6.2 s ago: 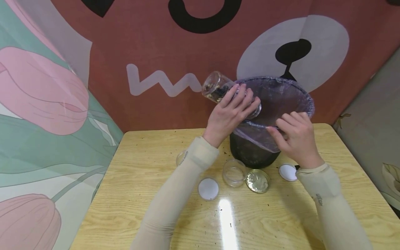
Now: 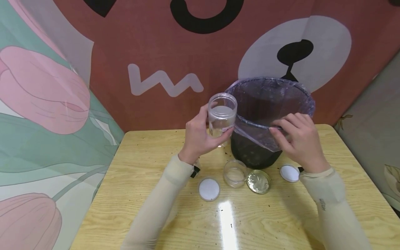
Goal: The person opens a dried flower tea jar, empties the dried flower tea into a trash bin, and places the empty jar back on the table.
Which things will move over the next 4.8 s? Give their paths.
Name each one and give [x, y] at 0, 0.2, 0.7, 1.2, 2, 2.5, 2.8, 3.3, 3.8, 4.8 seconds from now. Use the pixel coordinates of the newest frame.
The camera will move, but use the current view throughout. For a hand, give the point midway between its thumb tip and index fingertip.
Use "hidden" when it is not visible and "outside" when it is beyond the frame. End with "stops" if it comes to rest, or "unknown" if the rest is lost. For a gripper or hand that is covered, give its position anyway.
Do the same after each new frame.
tall clear plastic tea jar: hidden [222, 121] [235, 131] [243, 141] [234, 143] [221, 143] [216, 144] [215, 146] stops

